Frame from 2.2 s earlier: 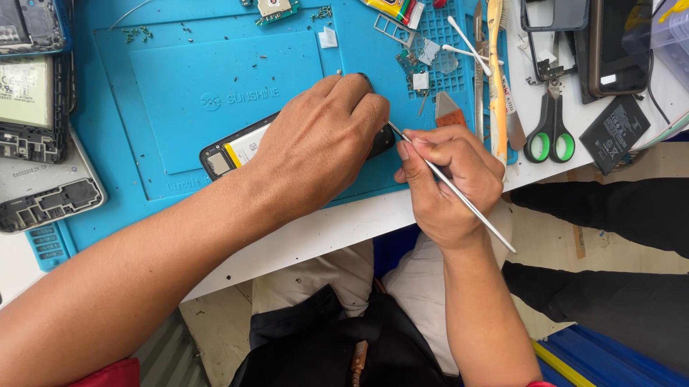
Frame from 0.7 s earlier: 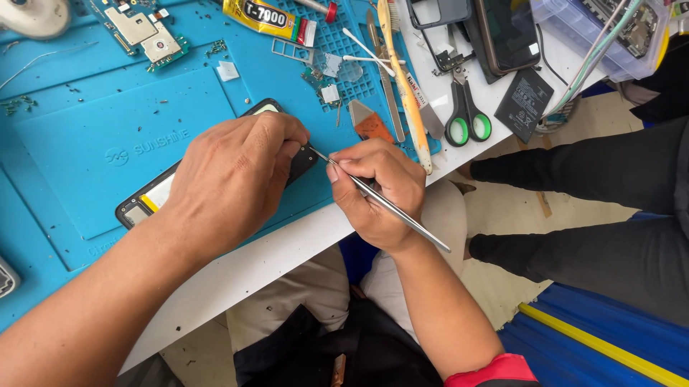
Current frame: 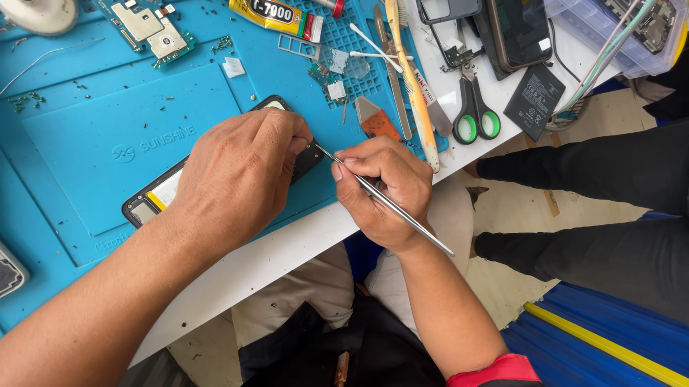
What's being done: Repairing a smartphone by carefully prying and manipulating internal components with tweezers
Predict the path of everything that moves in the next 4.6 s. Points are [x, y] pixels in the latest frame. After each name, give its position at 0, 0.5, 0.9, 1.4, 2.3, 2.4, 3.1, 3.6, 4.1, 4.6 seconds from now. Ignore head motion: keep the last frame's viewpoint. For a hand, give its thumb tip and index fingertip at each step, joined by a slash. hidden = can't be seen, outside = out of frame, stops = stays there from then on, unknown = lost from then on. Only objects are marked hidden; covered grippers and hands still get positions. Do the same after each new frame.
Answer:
left hand: [292, 141]/[291, 147] [295, 142]/[295, 146] [299, 142]/[297, 145] [291, 141]/[292, 148] [297, 139]/[291, 145] [302, 141]/[294, 144] [303, 143]/[298, 147] [303, 143]/[301, 147] [304, 144]/[299, 148] [305, 142]/[313, 134]

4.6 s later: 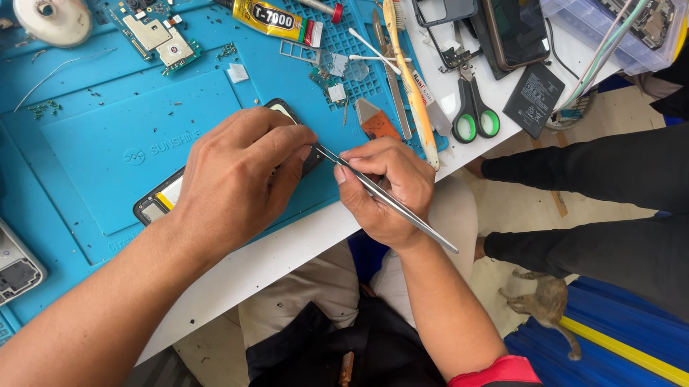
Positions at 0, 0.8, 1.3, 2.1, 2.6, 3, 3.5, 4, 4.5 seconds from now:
metal tweezers: [386, 198] [398, 196] [399, 197] [408, 195] [394, 186] [396, 182] [397, 183] [392, 181] [383, 186]
left hand: [305, 145]/[311, 137] [319, 163]/[323, 158] [320, 162]/[319, 155] [360, 283]/[342, 285] [324, 186]/[265, 87] [324, 178]/[287, 107] [322, 179]/[308, 131] [316, 181]/[276, 109] [312, 179]/[271, 120]
right hand: [340, 166]/[353, 167] [349, 162]/[361, 166] [350, 163]/[362, 166] [362, 160]/[375, 167] [349, 158]/[366, 156] [365, 164]/[369, 150] [367, 163]/[369, 156] [363, 164]/[367, 156] [351, 168]/[361, 170]

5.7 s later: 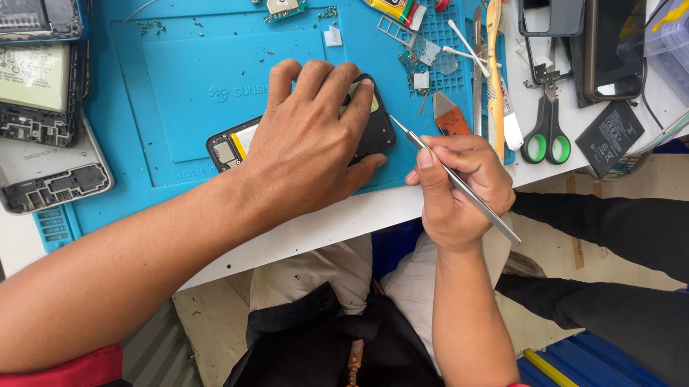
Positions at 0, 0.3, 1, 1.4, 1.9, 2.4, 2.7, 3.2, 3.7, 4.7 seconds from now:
metal tweezers: [454, 178] [456, 176] [460, 181] [465, 180] [469, 179] [470, 180] [470, 179] [469, 180] [460, 181] [439, 179]
left hand: [380, 164]/[363, 83] [390, 152]/[366, 86] [390, 101]/[378, 101] [392, 93]/[382, 96] [430, 246]/[377, 201] [394, 144]/[388, 108] [397, 144]/[393, 113] [395, 144]/[389, 123] [394, 165]/[361, 70] [389, 158]/[345, 94]
right hand: [428, 151]/[438, 162] [429, 151]/[440, 159] [435, 154]/[445, 159] [441, 156]/[452, 159] [448, 154]/[457, 158] [447, 157]/[459, 157] [448, 156]/[457, 158] [447, 158]/[458, 158] [436, 154]/[444, 160] [413, 142]/[423, 161]

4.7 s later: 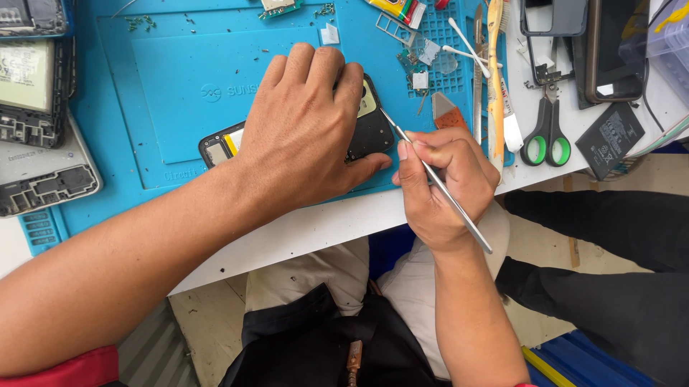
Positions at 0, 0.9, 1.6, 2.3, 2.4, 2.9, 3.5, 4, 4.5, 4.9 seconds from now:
metal tweezers: [436, 181] [446, 177] [431, 178] [451, 178] [449, 178] [433, 177] [427, 182] [425, 180] [441, 182] [437, 175]
left hand: [385, 159]/[341, 92] [388, 161]/[342, 91] [384, 159]/[343, 93] [386, 162]/[344, 93] [386, 161]/[344, 91] [384, 155]/[350, 94] [383, 153]/[364, 63] [387, 160]/[362, 63] [389, 161]/[366, 33] [388, 163]/[364, 23]
right hand: [409, 142]/[419, 163] [419, 144]/[429, 157] [401, 139]/[414, 150] [414, 137]/[428, 154] [412, 138]/[424, 154] [402, 136]/[416, 151] [400, 146]/[411, 133] [404, 148]/[412, 141] [418, 145]/[428, 131] [410, 145]/[420, 129]

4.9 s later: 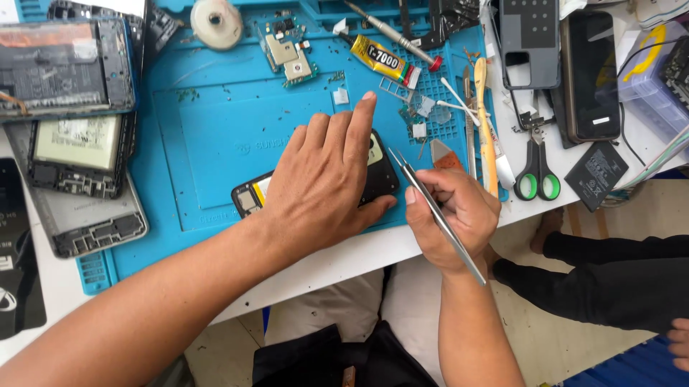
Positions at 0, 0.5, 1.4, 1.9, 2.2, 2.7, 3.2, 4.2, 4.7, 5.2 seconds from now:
metal tweezers: [437, 215] [440, 209] [451, 210] [435, 216] [437, 211] [437, 215] stops
left hand: [393, 204]/[370, 94] [391, 198]/[372, 94] [393, 197]/[352, 143] [391, 201]/[356, 141] [391, 203]/[354, 143] [393, 201]/[364, 122] [393, 201]/[362, 127] [391, 202]/[373, 123] stops
right hand: [412, 190]/[420, 175] [415, 186]/[422, 171] [421, 190]/[434, 195] [417, 193]/[421, 201] [414, 188]/[423, 198] stops

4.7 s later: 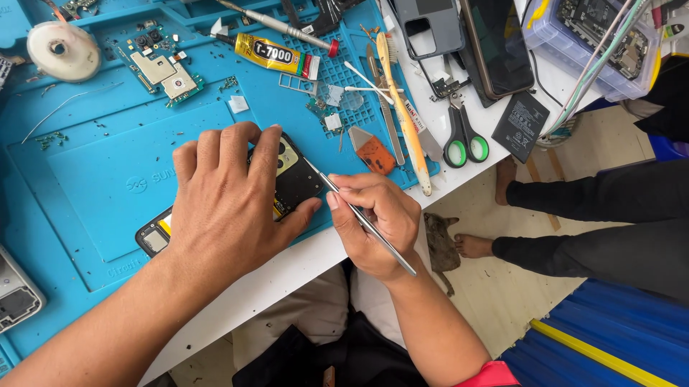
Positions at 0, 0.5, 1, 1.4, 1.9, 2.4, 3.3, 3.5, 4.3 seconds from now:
left hand: [317, 205]/[271, 129] [317, 205]/[273, 129] [318, 205]/[272, 130] [318, 204]/[273, 130] [318, 204]/[271, 133] [319, 205]/[277, 134] [316, 201]/[281, 139] [306, 201]/[266, 151] [314, 205]/[268, 145]
right hand: [333, 197]/[343, 199] [334, 199]/[344, 198] [333, 197]/[344, 196] [333, 198]/[343, 195] [334, 198]/[346, 194] [336, 196]/[342, 192] [328, 194]/[333, 197] [318, 191]/[331, 199] [328, 189]/[345, 199]

